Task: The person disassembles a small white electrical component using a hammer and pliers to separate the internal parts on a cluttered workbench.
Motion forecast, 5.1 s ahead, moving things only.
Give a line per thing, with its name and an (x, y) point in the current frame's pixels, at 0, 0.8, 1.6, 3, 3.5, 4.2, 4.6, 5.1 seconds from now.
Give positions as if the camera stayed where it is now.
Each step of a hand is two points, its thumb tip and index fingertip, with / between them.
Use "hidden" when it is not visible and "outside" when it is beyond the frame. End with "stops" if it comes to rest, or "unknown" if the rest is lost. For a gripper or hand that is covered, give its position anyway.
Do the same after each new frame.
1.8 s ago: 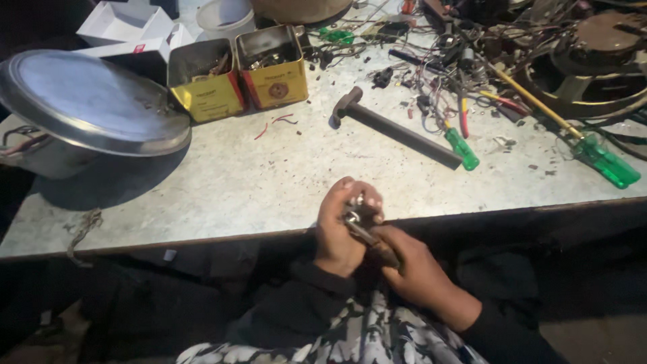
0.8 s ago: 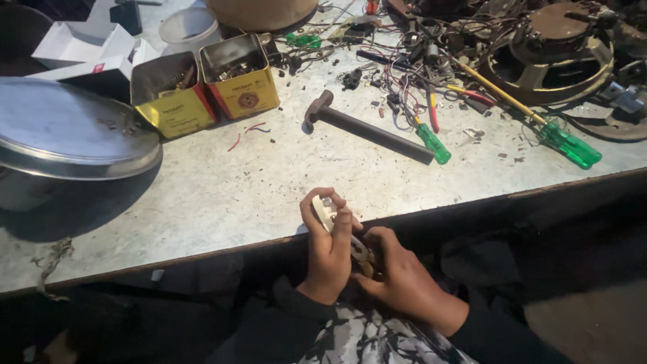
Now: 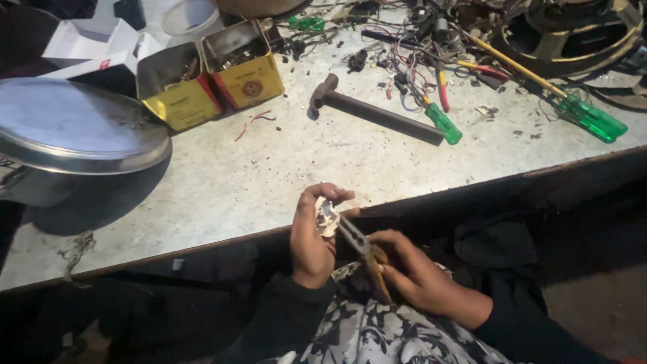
white plastic plug body: (326, 216) (345, 217) (354, 222) (349, 238) (350, 238) (267, 144) (220, 129) (220, 129)
brown-handled pliers: (368, 255) (380, 254) (395, 245) (377, 242) (370, 244) (363, 143) (300, 121) (378, 3)
metal pin with white plastic fragment: hidden hidden hidden hidden hidden (337, 114) (288, 102) (290, 98)
left hand: (301, 196)/(330, 194) (350, 228)/(361, 206) (370, 230)/(382, 218) (344, 210)/(359, 190) (336, 210)/(347, 189) (277, 134)/(281, 129) (287, 117)/(291, 100) (283, 109)/(292, 98)
right hand: (383, 269)/(371, 238) (371, 280)/(379, 235) (384, 262)/(394, 249) (375, 255)/(376, 242) (380, 242)/(383, 235) (358, 168)/(365, 163) (308, 147)/(315, 139) (390, 12)/(400, 11)

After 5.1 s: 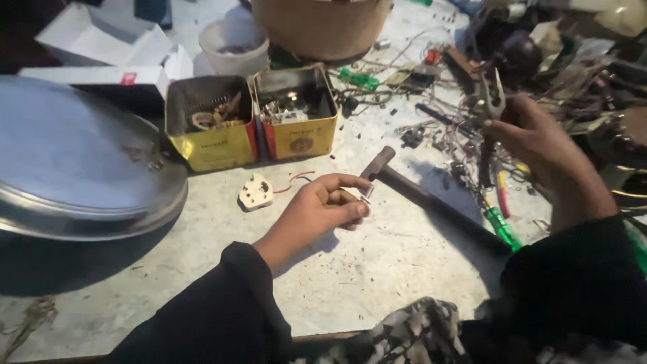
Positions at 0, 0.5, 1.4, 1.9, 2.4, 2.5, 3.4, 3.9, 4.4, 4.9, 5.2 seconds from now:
brown-handled pliers: (489, 121) (485, 173) stops
claw hammer: (427, 199) (427, 199) (431, 214) (420, 234) (421, 228) (430, 225) (417, 228) (443, 211) (437, 206) (409, 181) (409, 181)
metal pin with white plastic fragment: (366, 196) (367, 203) (365, 225) (367, 225) (366, 228) (369, 226) (358, 224) (353, 222) (373, 224) (379, 232) (376, 226)
left hand: (360, 210)/(366, 194) (360, 211)/(371, 194) (359, 233)/(361, 226) (358, 229)/(357, 227) (357, 228)/(357, 226) (357, 229)/(359, 226) (365, 210)/(365, 170) (351, 223)/(352, 200) (368, 232)/(374, 226) (370, 228)/(378, 238) (370, 231)/(374, 218)
right hand: (482, 122)/(485, 118) (439, 175)/(441, 168) (443, 228)/(432, 200) (427, 255)/(406, 219) (424, 259)/(406, 219) (429, 256)/(415, 215) (416, 252)/(397, 215) (445, 237)/(439, 198) (449, 226)/(444, 201) (396, 243)/(388, 226) (391, 222)/(382, 218)

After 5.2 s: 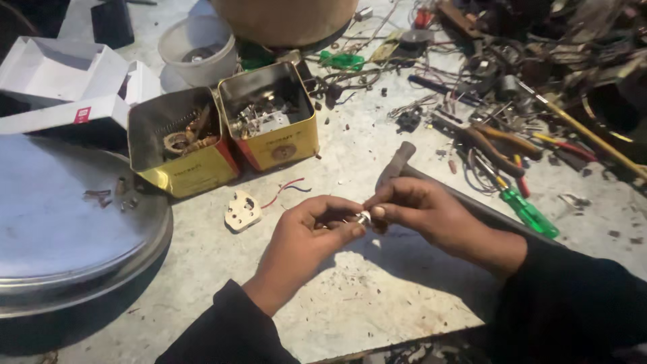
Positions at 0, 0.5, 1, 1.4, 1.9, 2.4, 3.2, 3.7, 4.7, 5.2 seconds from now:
claw hammer: (445, 191) (445, 191) (445, 191) (445, 191) (445, 191) (445, 191) (445, 191) (445, 191) (416, 164) (418, 163)
metal pin with white plastic fragment: (362, 217) (301, 188) (203, 191) (128, 194) (379, 193) (246, 171) (317, 185) (384, 194) (378, 205) (380, 208)
left hand: (354, 226)/(358, 209) (304, 205)/(305, 179) (76, 197)/(86, 192) (126, 198)/(124, 189) (373, 199)/(378, 182) (231, 181)/(224, 165) (308, 194)/(309, 176) (385, 206)/(390, 188) (372, 216)/(368, 206) (375, 216)/(374, 191)
right hand: (379, 210)/(369, 206) (389, 197)/(371, 178) (396, 194)/(381, 170) (394, 192)/(383, 169) (405, 208)/(392, 192) (401, 203)/(386, 189) (401, 215)/(389, 193) (393, 201)/(379, 193) (426, 180)/(419, 153) (419, 179)/(413, 139)

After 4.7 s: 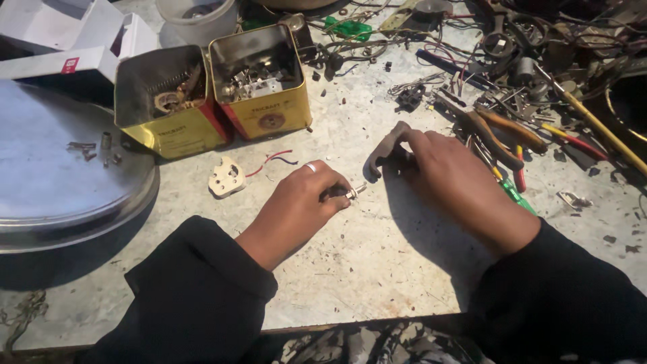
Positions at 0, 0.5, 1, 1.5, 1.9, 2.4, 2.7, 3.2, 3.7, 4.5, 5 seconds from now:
claw hammer: (402, 155) (400, 153) (442, 166) (452, 168) (452, 168) (452, 168) (452, 168) (426, 156) (404, 143) (393, 168) (352, 174)
metal pin with white plastic fragment: (355, 192) (351, 198) (350, 193) (354, 190) (361, 189) (366, 189) (368, 187) (343, 181) (303, 197) stops
left hand: (346, 203)/(345, 192) (349, 204)/(351, 178) (353, 197)/(352, 183) (352, 203)/(363, 174) (356, 204)/(362, 184) (354, 200)/(366, 185) (359, 204)/(366, 186) (338, 188)/(339, 178) (328, 164)/(329, 136) (300, 129)/(339, 110) (272, 122)/(322, 100)
right hand: (412, 173)/(408, 143) (399, 170)/(398, 127) (407, 156)/(399, 115) (376, 199)/(372, 180) (383, 200)/(380, 189) (388, 206)/(383, 197) (385, 201)/(384, 191) (427, 173)/(422, 142) (409, 170)/(409, 146) (404, 203)/(377, 156) (358, 199)/(331, 159)

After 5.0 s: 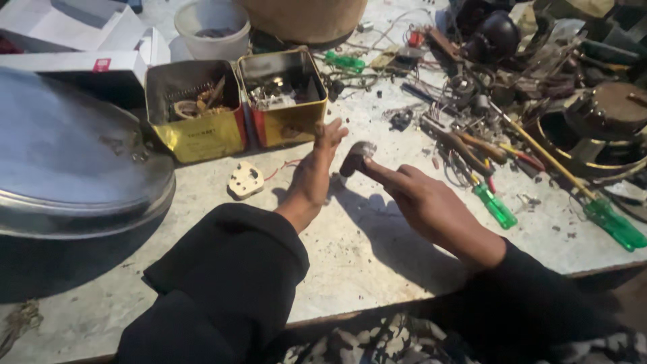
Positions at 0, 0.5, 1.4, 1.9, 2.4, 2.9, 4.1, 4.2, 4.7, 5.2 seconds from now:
claw hammer: (379, 173) (386, 164) (382, 177) (368, 193) (379, 173) (397, 168) (402, 178) stops
metal pin with white plastic fragment: (344, 188) (344, 188) (344, 188) hidden hidden hidden (368, 164) (374, 177) (379, 183) (387, 184)
left hand: (313, 128)/(339, 119) (312, 129)/(339, 122) (302, 129)/(333, 122) (298, 127)/(329, 123) (297, 132)/(325, 129) (353, 159)/(351, 142) (365, 170)/(364, 148) (371, 182)/(376, 170) (371, 184)/(378, 176) (379, 193)/(382, 175)
right hand: (387, 193)/(366, 159) (391, 191)/(370, 158) (403, 194)/(384, 155) (389, 213)/(356, 177) (388, 201)/(363, 172) (406, 178)/(398, 154) (378, 181)/(379, 162) (378, 198)/(382, 176) (395, 198)/(391, 183) (397, 196)/(391, 177)

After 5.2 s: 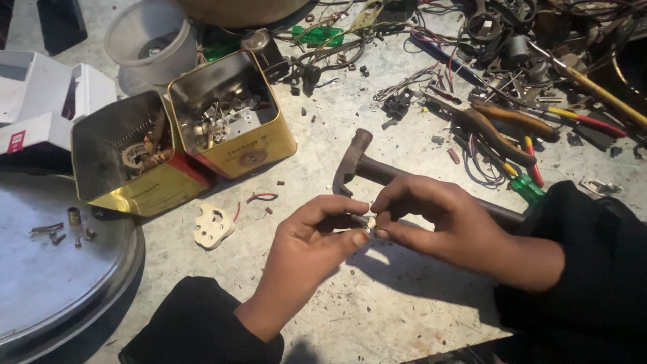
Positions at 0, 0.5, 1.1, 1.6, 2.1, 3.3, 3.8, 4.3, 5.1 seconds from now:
metal pin with white plastic fragment: (370, 223) (365, 218) (371, 231) (365, 237) (357, 235) (347, 253) (351, 248) (358, 237) (343, 238)
long yellow-shafted screwdriver with green handle: (607, 98) (607, 98) (607, 98) (643, 125) (639, 111) (606, 297) (554, 345) (462, 338) outside
left hand: (359, 239)/(363, 210) (359, 236)/(360, 202) (363, 239)/(362, 230) (354, 242)/(353, 236) (350, 247)/(351, 232) (347, 257)/(347, 246) (346, 242)/(349, 237) (350, 237)/(360, 222) (337, 225)/(351, 208)
right hand: (387, 236)/(377, 210) (381, 245)/(372, 221) (526, 108)/(520, 82) (609, 107)/(611, 95) (615, 106)/(628, 99) (541, 204)/(517, 191) (486, 266)/(474, 260) (464, 311)/(449, 283) (604, 167)/(596, 131)

